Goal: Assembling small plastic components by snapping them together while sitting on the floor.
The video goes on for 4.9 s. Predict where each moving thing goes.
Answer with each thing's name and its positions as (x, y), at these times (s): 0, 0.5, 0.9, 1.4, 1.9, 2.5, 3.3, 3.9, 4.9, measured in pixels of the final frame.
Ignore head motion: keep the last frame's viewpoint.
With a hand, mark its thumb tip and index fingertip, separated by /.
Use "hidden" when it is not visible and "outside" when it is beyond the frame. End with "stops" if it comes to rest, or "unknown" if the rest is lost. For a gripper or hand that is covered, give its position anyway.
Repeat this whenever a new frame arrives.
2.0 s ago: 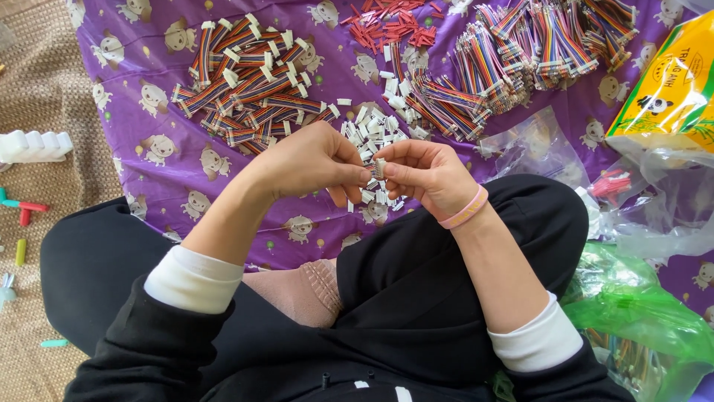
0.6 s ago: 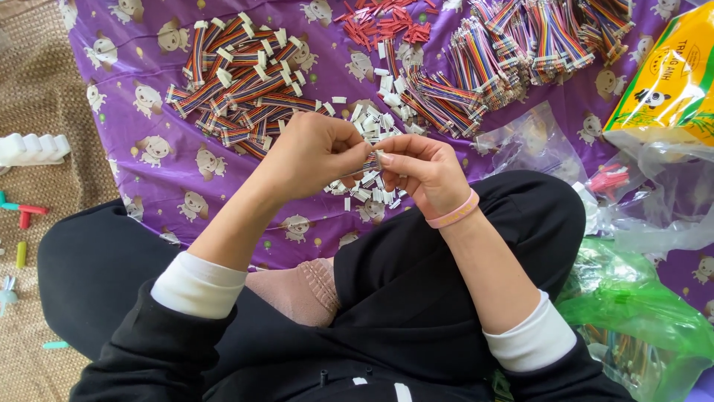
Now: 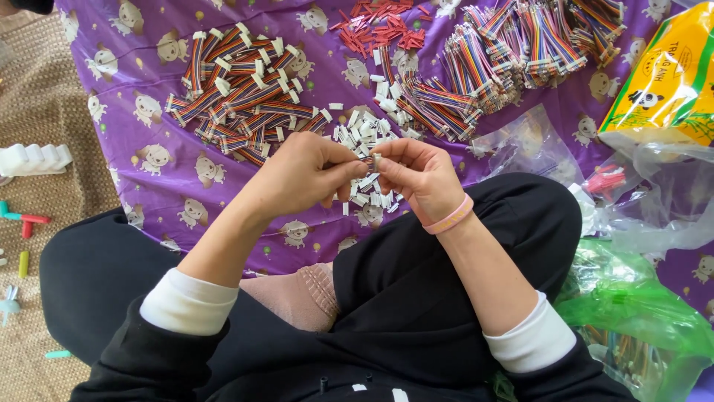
rainbow ribbon cable: (361, 166) (361, 166) (362, 164) (366, 159) (297, 130) stops
white plastic connector: (375, 162) (375, 163) (376, 162) (375, 157) (320, 114) stops
rainbow ribbon cable: hidden hidden hidden hidden hidden (366, 112) (356, 127) (354, 147) (358, 188)
left hand: (354, 171)/(361, 183) (352, 167)/(355, 180) (361, 167)/(366, 179) (360, 159)/(354, 168) (424, 129)/(429, 131) (379, 120)/(388, 141) (374, 136)/(373, 148) (340, 102)/(355, 106) (384, 166)/(392, 170)
right hand: (378, 162)/(375, 149) (376, 165)/(376, 152) (377, 163)/(376, 149) (379, 160)/(380, 146) (395, 142)/(386, 163) (387, 139)/(382, 159) (366, 170)/(360, 177) (361, 178)/(354, 183) (377, 145)/(370, 143)

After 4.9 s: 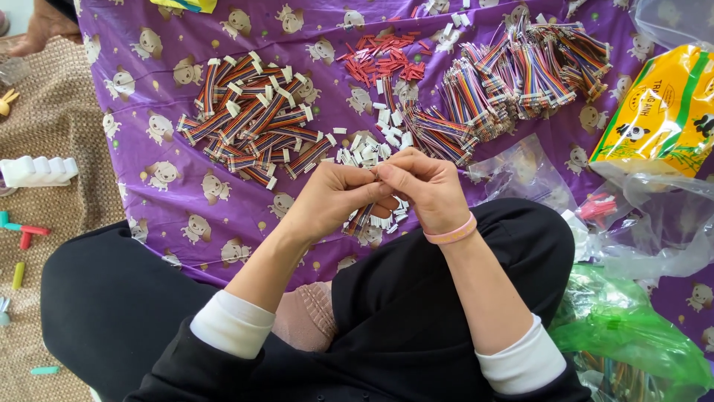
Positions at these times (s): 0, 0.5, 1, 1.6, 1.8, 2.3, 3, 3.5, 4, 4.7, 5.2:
rainbow ribbon cable: (364, 208) (377, 181) (359, 175) (358, 199) stops
white plastic connector: hidden hidden (381, 171) (367, 194) (370, 194) (368, 189) (368, 196) stops
left hand: (389, 188)/(397, 192) (383, 186)/(387, 191) (357, 178)/(366, 174) (354, 201)/(365, 199) (360, 206)/(370, 204) (354, 210)/(360, 209) (351, 209)/(356, 212) stops
right hand: (383, 168)/(377, 166) (380, 166)/(378, 171) (383, 179)/(378, 145) (375, 191)/(365, 186) (376, 194)/(364, 169) (375, 191)/(365, 179) (377, 197)/(368, 185) (377, 196)/(368, 185) (376, 195)/(368, 185) (374, 197)/(369, 184) (370, 199)/(367, 185)

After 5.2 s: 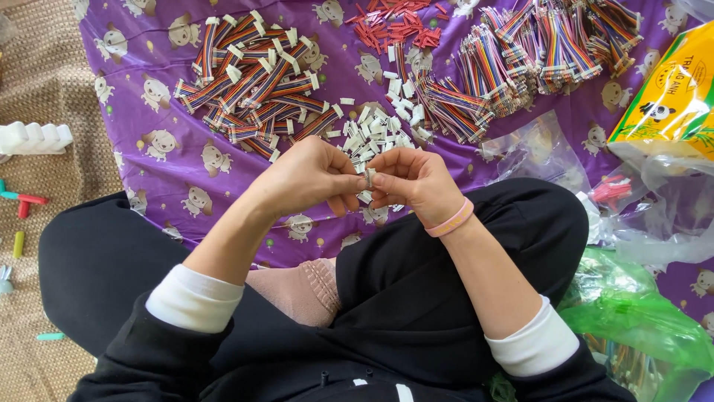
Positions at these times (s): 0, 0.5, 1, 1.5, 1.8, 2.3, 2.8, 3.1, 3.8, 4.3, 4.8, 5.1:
rainbow ribbon cable: (360, 182) (353, 178) (369, 174) (378, 162) (373, 165) (374, 166) (376, 159) (375, 159) (372, 164) (332, 139) (293, 114) (293, 114)
white plastic connector: (370, 176) (377, 171) (382, 167) (388, 159) (383, 162) (385, 166) (385, 161) (386, 160) (381, 166) (351, 143) (321, 120) (321, 120)
left hand: (358, 186)/(358, 195) (362, 166)/(361, 178) (378, 162)/(382, 174) (388, 168)/(388, 184) (373, 171)/(377, 183) (375, 169)/(378, 185) (376, 162)/(368, 168) (375, 162)/(370, 171) (366, 163)/(361, 173) (356, 147)/(355, 153) (370, 126)/(372, 106) (393, 161)/(389, 140)
right hand: (376, 179)/(373, 165) (387, 169)/(383, 158) (395, 166)/(390, 156) (398, 161)/(393, 151) (391, 166)/(388, 155) (390, 168)/(388, 156) (395, 161)/(393, 150) (395, 160)/(391, 150) (389, 166)/(383, 155) (392, 157)/(391, 135) (461, 122)/(459, 113) (499, 118)/(495, 109)

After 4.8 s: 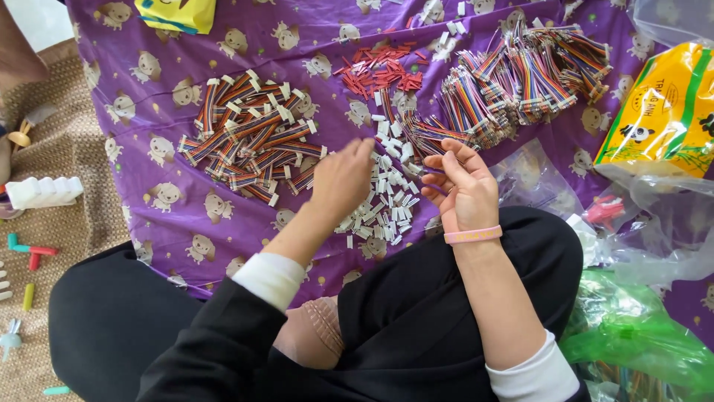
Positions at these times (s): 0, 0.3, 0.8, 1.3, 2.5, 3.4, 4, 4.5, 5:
rainbow ribbon cable: hidden hidden hidden hidden hidden (368, 172) (358, 181) (370, 222) (368, 223)
left hand: (367, 159)/(368, 141) (391, 190)/(386, 172) (445, 176)/(437, 176) (483, 129)/(490, 120) (446, 138)/(445, 134) (384, 183)/(397, 183) (365, 171)/(379, 172) (395, 202)/(404, 211) (390, 203)/(402, 200)
right hand: (450, 153)/(447, 144) (486, 147)/(481, 139) (436, 152)/(410, 161) (478, 140)/(458, 159) (479, 141)/(459, 165) (384, 205)/(371, 204) (370, 220)/(361, 218) (390, 180)/(380, 183) (390, 179)/(382, 183)

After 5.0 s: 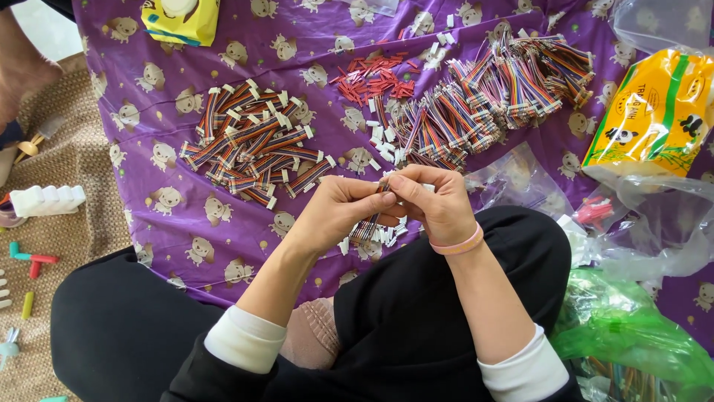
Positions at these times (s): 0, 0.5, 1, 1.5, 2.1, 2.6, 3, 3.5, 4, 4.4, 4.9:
rainbow ribbon cable: (369, 218) (371, 215) (371, 218) (384, 187) (356, 214) (358, 214) (362, 216) (359, 210) stops
white plastic connector: hidden hidden (393, 172) (395, 177) (395, 179) (386, 198) stops
left hand: (389, 198)/(401, 195) (392, 196)/(401, 193) (396, 199)/(404, 199) (386, 188)/(392, 182) (374, 206)/(381, 204) (378, 211)/(385, 212) (373, 220)/(376, 221) (373, 213)/(375, 217) stops
right hand: (390, 175)/(382, 179) (397, 180)/(389, 179) (391, 177)/(383, 182) (410, 152)/(389, 167) (397, 187)/(389, 168) (388, 198)/(380, 192) (400, 201)/(388, 190) (398, 204)/(388, 189) stops

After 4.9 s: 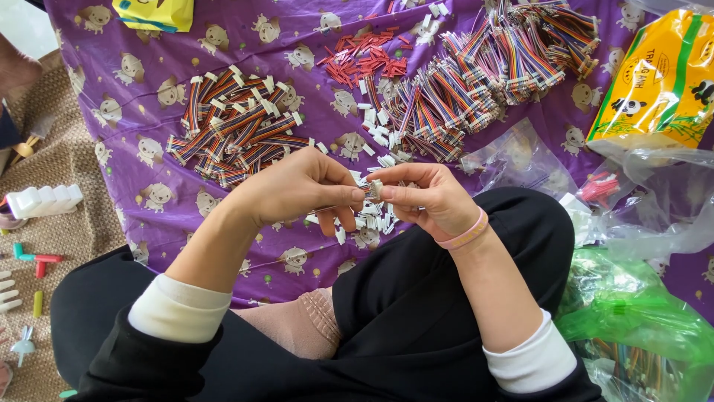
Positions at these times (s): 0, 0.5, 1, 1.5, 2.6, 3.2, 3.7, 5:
rainbow ribbon cable: (350, 198) (361, 192) (367, 178) (361, 188) (360, 189) (355, 181) hidden hidden
white plastic connector: (377, 189) (375, 188) (379, 175) (376, 181) (371, 187) (371, 183) (298, 127) hidden
left hand: (356, 201)/(359, 211) (360, 201)/(361, 216) (367, 194)/(372, 200) (359, 177)/(365, 200) (353, 193)/(355, 209) (358, 189)/(352, 195) (305, 134)/(298, 123) (358, 147)/(362, 178)
right hand: (385, 195)/(375, 176) (380, 193)/(374, 175) (384, 182)/(378, 167) (381, 187)/(374, 171) (370, 192)/(368, 180) (372, 188)/(368, 174) (358, 195)/(354, 198) (390, 164)/(391, 180)

